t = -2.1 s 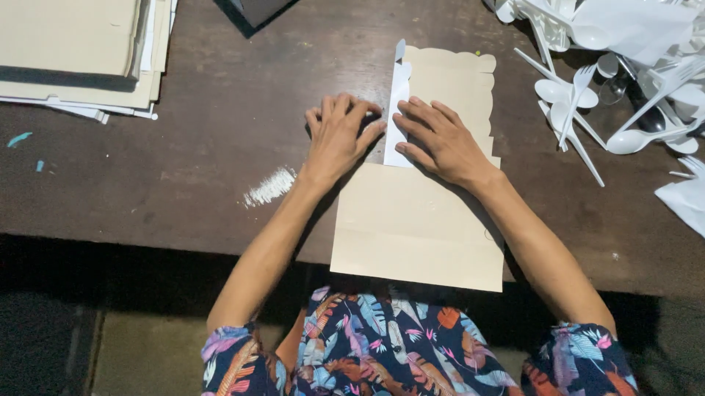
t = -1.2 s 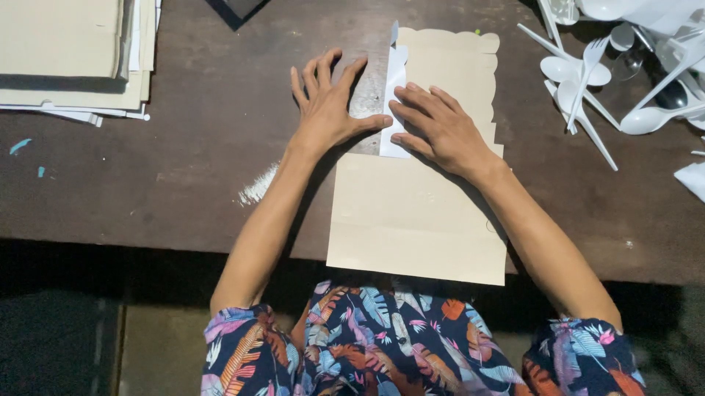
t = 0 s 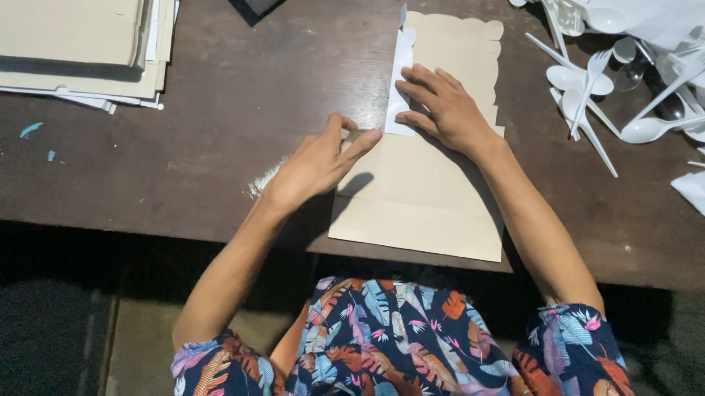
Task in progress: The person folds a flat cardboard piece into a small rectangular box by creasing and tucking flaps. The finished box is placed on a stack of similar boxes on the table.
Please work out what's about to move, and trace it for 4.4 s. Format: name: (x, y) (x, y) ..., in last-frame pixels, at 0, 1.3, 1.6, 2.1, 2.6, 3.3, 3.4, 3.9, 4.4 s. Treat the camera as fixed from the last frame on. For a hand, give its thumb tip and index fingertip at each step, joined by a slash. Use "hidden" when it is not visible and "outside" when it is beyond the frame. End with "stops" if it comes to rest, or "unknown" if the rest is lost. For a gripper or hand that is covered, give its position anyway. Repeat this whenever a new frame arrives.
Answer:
beige and white cardboard box blank: (434, 136) (436, 108) (437, 107) (433, 98) stops
left hand: (384, 133)/(352, 133) (376, 207)/(348, 176) (392, 191)/(403, 163) (394, 180)/(382, 135) (388, 101)/(360, 80) (381, 182)/(353, 127) (378, 191)/(355, 138) (394, 115)/(339, 60) (383, 203)/(337, 133)
right hand: (397, 115)/(396, 82) (398, 159)/(398, 134) (402, 158)/(401, 136) (399, 178)/(397, 136) (399, 181)/(401, 125) (400, 181)/(401, 126) (400, 182)/(401, 126) (400, 183)/(399, 126) (394, 181)/(397, 127)

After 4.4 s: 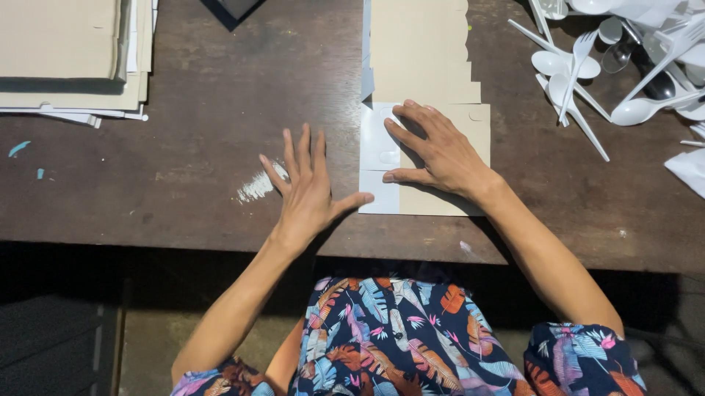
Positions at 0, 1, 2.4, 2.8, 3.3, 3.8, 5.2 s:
beige and white cardboard box blank: (419, 88) (418, 85) (421, 98) (420, 95) (420, 88) (422, 93) (406, 79)
left hand: (373, 202)/(322, 134) (375, 216)/(317, 129) (469, 179)/(442, 96) (432, 148)/(462, 121) (497, 236)/(446, 145) (428, 191)/(455, 135) (428, 170)/(427, 132)
right hand: (383, 179)/(384, 123) (383, 178)/(384, 123) (460, 69)/(471, 83) (451, 80)/(451, 66) (441, 88)/(439, 74) (453, 79)/(448, 76) (437, 134)/(474, 87)

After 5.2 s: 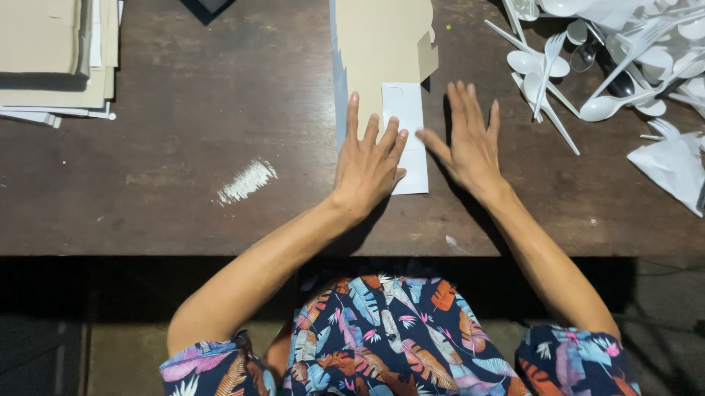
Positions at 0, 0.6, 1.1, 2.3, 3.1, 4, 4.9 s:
beige and white cardboard box blank: (383, 79) (391, 85) (382, 78) (389, 75) (395, 128) (393, 125) (397, 146)
left hand: (407, 169)/(405, 132) (411, 168)/(414, 115) (417, 144)/(401, 104) (407, 144)/(402, 106) (412, 202)/(405, 159) (465, 129)/(434, 71) (421, 129)/(426, 119)
right hand: (415, 134)/(449, 87) (434, 105)/(462, 68) (418, 77)/(454, 48) (416, 90)/(457, 59) (451, 65)/(473, 54) (431, 37)/(451, 24) (441, 31)/(426, 29)

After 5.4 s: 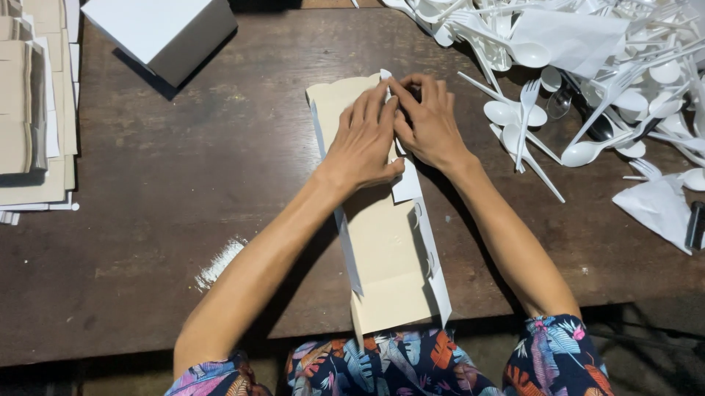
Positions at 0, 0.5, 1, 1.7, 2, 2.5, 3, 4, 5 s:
beige and white cardboard box blank: (374, 195) (372, 199) (362, 188) (365, 188) (367, 191) (370, 188) (371, 184) stops
left hand: (398, 163)/(396, 94) (404, 165)/(394, 101) (456, 83)/(412, 59) (398, 116)/(397, 71) (397, 116)/(393, 76) (397, 114)/(392, 75) (396, 111)/(393, 72) (397, 110)/(393, 71) (429, 154)/(400, 68)
right hand: (399, 115)/(388, 79) (402, 115)/(389, 79) (410, 103)/(418, 70) (408, 107)/(402, 70) (412, 52)/(418, 30) (404, 100)/(425, 57) (409, 74)/(427, 39) (411, 91)/(437, 48) (417, 169)/(430, 154)

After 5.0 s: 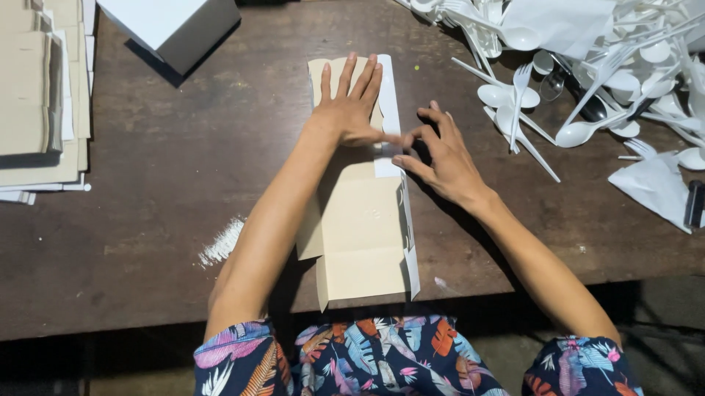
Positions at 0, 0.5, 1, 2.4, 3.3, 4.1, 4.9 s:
beige and white cardboard box blank: (358, 174) (358, 174) (359, 170) (353, 166) (340, 167) (329, 153) (325, 151)
left hand: (409, 144)/(381, 64) (398, 162)/(381, 66) (388, 169)/(380, 63) (287, 215)/(273, 210) (407, 276)/(378, 271) (388, 211)/(380, 215) (395, 214)/(391, 222)
right hand: (398, 160)/(411, 146) (396, 124)/(412, 111) (404, 152)/(418, 111) (409, 201)/(419, 160) (406, 200)/(400, 156) (402, 211)/(400, 171) (395, 207)/(398, 174)

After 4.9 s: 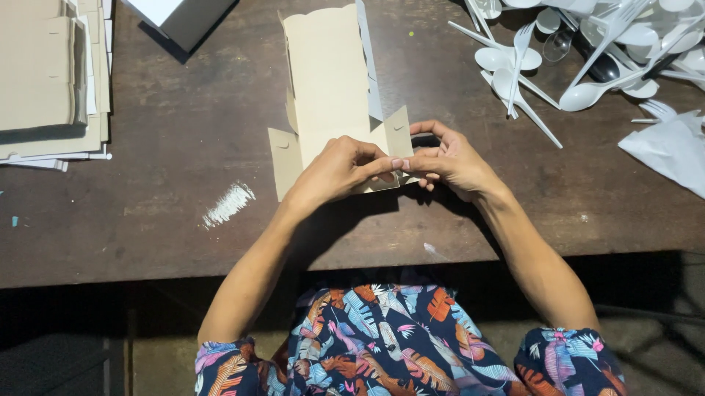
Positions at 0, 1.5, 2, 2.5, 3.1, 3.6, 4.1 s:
left hand: (398, 165)/(396, 175) (341, 145)/(334, 129) (296, 196)/(295, 199) (300, 192)/(305, 198) (306, 190)/(309, 198) (290, 178)/(312, 194) (317, 196)/(292, 182)
right hand: (404, 166)/(408, 135) (409, 169)/(405, 144) (307, 192)/(315, 165) (316, 180)/(315, 164) (314, 187)/(312, 171) (318, 184)/(312, 172) (329, 184)/(317, 157)

